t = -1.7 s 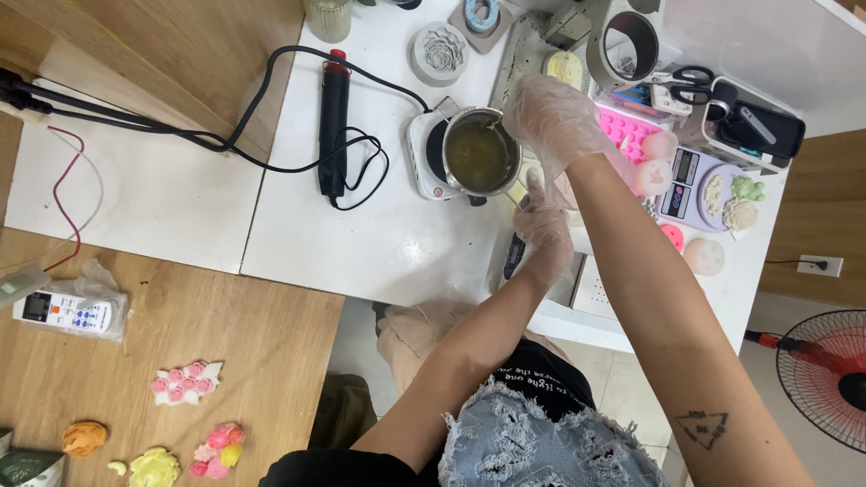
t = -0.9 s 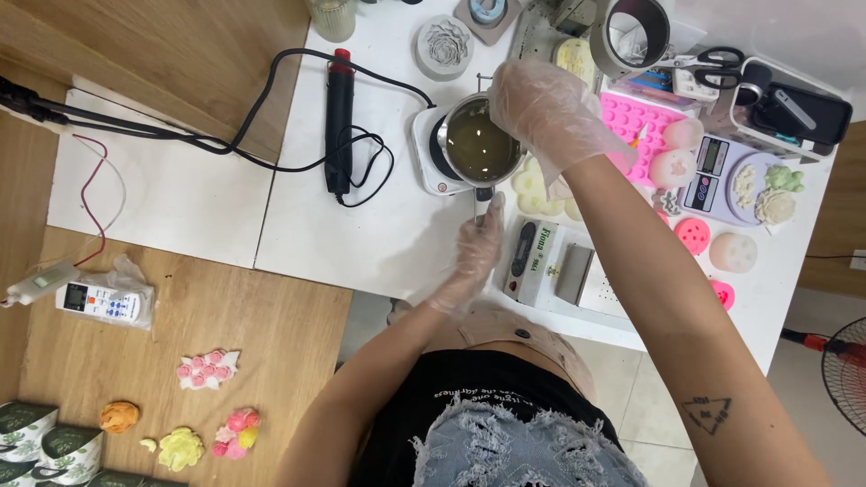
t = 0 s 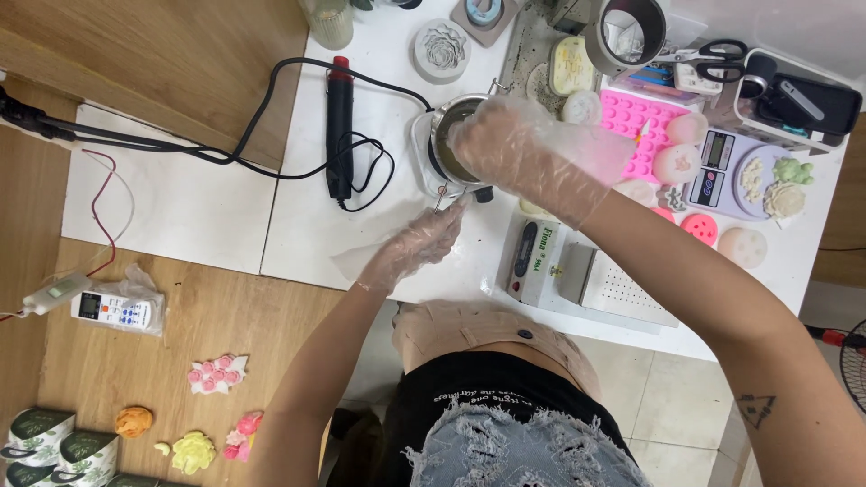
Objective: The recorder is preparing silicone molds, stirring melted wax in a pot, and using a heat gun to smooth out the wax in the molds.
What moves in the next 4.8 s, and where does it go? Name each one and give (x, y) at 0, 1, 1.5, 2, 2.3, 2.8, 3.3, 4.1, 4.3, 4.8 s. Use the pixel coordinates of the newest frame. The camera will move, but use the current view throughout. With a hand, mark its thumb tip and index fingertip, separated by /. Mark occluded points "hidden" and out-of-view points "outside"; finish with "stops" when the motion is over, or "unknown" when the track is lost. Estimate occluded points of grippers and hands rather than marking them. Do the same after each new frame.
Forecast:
thin metal stirring spoon: hidden (472, 138) (493, 122) (502, 126) (501, 123) (501, 118) (501, 133) (501, 156) (500, 153) (500, 145)
right hand: (480, 156)/(482, 143) (503, 167)/(502, 154) (496, 129)/(525, 131) (542, 136)/(533, 125) (515, 107)/(506, 98) (554, 127)/(532, 108) (526, 106)/(516, 97) (550, 159)/(520, 136) (556, 134)/(504, 108) (544, 157)/(547, 149)

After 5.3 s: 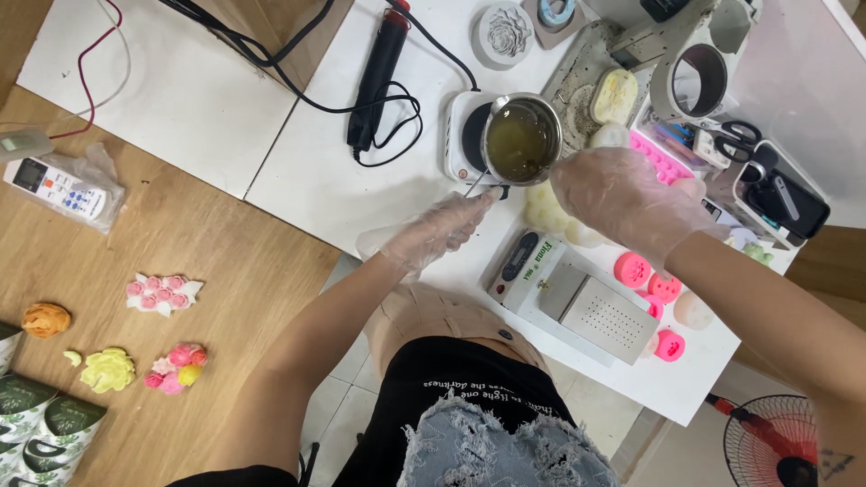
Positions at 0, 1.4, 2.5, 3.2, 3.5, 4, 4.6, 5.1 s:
thin metal stirring spoon: (544, 170) hidden (528, 166) (555, 163) stops
left hand: (496, 191)/(469, 219) (505, 192)/(471, 221) (498, 198)/(467, 225) (475, 198)/(443, 218) (485, 200)/(443, 196) outside outside outside
right hand: (574, 194)/(582, 191) (543, 138)/(551, 130) (549, 160)/(558, 173) (602, 170)/(604, 180) (683, 248)/(661, 245) (707, 362)/(683, 355) (732, 353)/(714, 349) (725, 324)/(715, 318)

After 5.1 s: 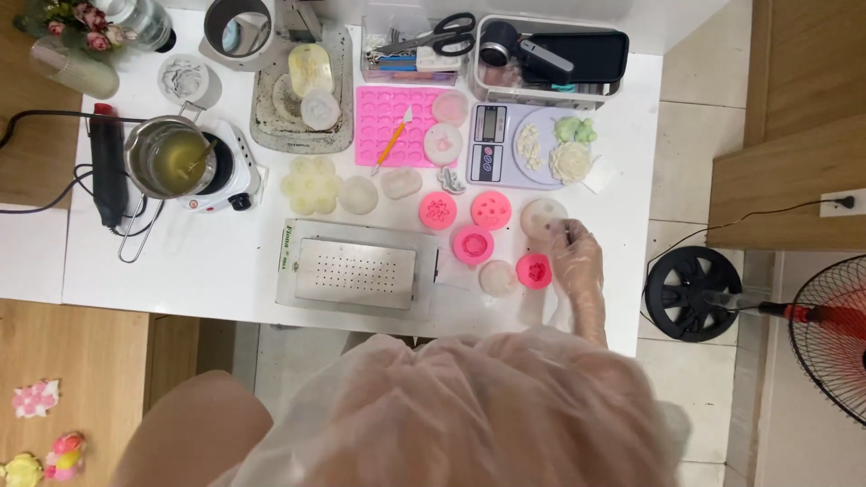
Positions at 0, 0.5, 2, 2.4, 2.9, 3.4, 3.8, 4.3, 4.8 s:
round white silicone mold with several holes: (543, 218) (534, 224) (589, 249) (621, 239) (578, 249) (547, 228) stops
left hand: (621, 315)/(533, 301) (342, 341)/(328, 354) (507, 266)/(526, 229) (492, 268)/(507, 230) (317, 297)/(336, 337) (334, 293)/(357, 314) (314, 286)/(371, 303) (316, 290)/(367, 311) (306, 278)/(357, 300)
right hand: (556, 228)/(556, 225) (532, 244)/(568, 218) (506, 275)/(660, 240) (564, 253)/(721, 210) (559, 259)/(612, 230) (525, 257)/(577, 211) (497, 262)/(517, 253) (463, 275)/(479, 277) (474, 271)/(482, 271)

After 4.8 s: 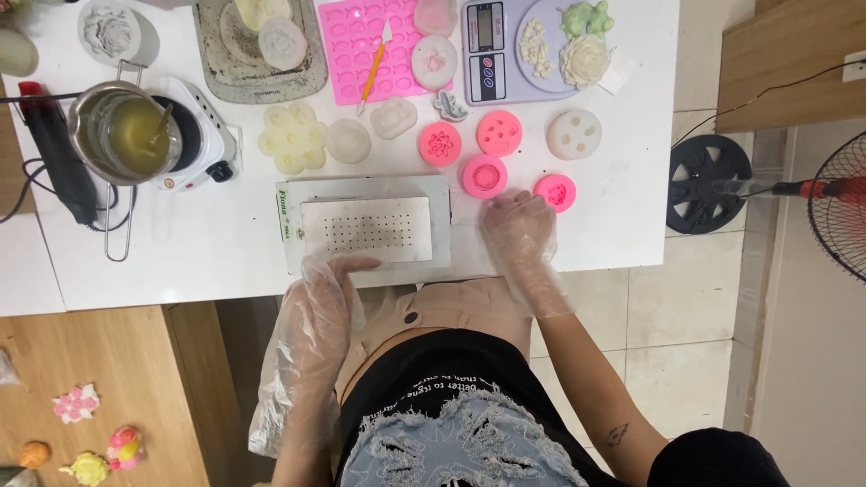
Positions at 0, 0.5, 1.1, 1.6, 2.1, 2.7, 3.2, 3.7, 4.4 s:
round white silicone mold with several holes: (574, 134) (574, 134) (574, 134) (574, 134) (574, 134) (574, 134) (585, 135) (527, 145) (565, 139)
left hand: (314, 257)/(375, 266) (294, 238)/(353, 260) (193, 292)/(246, 296) (125, 293)/(188, 295) (193, 278)/(243, 287) (293, 244)/(320, 274) (329, 242)/(344, 264) (328, 260)/(347, 279) (255, 287)/(296, 294)
right hand: (489, 206)/(498, 205) (469, 227)/(481, 223) (135, 165)/(136, 153) (96, 157)/(100, 147) (337, 120)/(337, 103) (562, 175)/(638, 145) (553, 154)/(616, 122) (494, 164)/(570, 115) (544, 154)/(602, 108)

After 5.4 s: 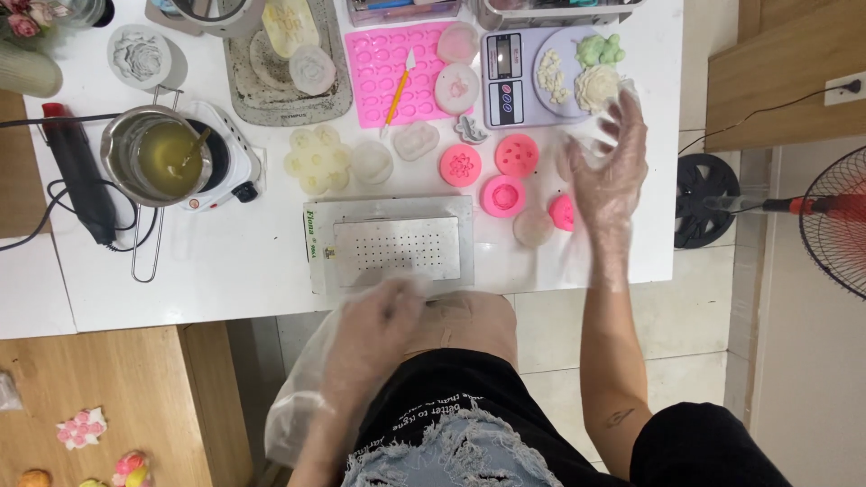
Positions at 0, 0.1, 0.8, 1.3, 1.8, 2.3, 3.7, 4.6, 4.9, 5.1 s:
round pink silicone mold with layered flower cavity: (460, 164) (460, 164) (465, 160) (468, 162) (218, 210) (55, 227) (72, 194) (158, 213) (130, 229) (77, 207)
left hand: (420, 287)/(417, 295) (496, 284)/(470, 264) (507, 295)/(488, 305) (372, 293)/(379, 300) (183, 206)/(225, 192) (20, 195)/(81, 209) (38, 173)/(63, 181) (65, 222)/(119, 216) (80, 186)/(145, 223) outside/(26, 211)
right hand: (559, 143)/(618, 90) (537, 135)/(602, 95) (467, 171)/(504, 147) (453, 186)/(496, 156) (218, 277)/(170, 168) (20, 260)/outside (30, 190)/(81, 186) (130, 165)/(146, 151) (23, 208)/(75, 194) (48, 191)/(96, 179)

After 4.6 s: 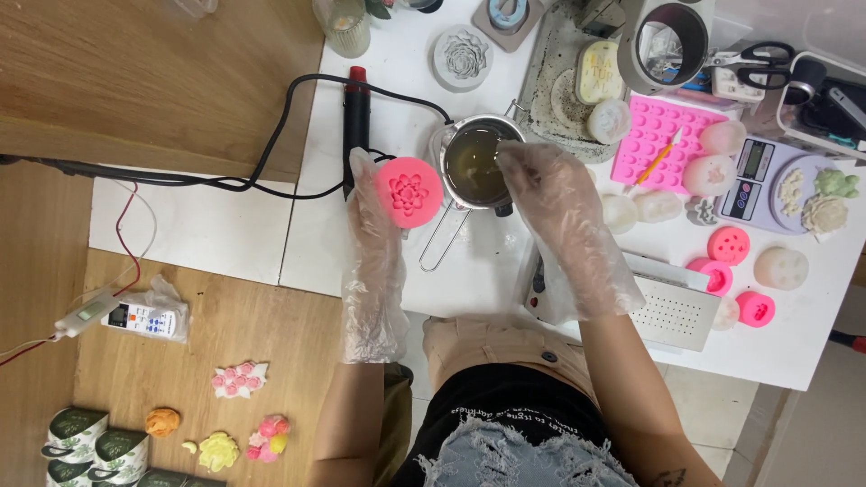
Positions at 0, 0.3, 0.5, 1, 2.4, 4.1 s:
round pink silicone mold with layered flower cavity: (407, 192) (487, 222) (524, 205) (541, 229) (559, 238) (676, 335)
left hand: (364, 184)/(364, 183) (455, 169)/(468, 213) (485, 166)/(496, 198) (487, 187)/(514, 191) (509, 207)/(526, 191) (616, 328)/(608, 274)
right hand: (502, 164)/(504, 152) (499, 195)/(495, 186) (528, 188)/(528, 180) (593, 203)/(552, 199) (647, 212)/(572, 186) (780, 325)/(702, 309)

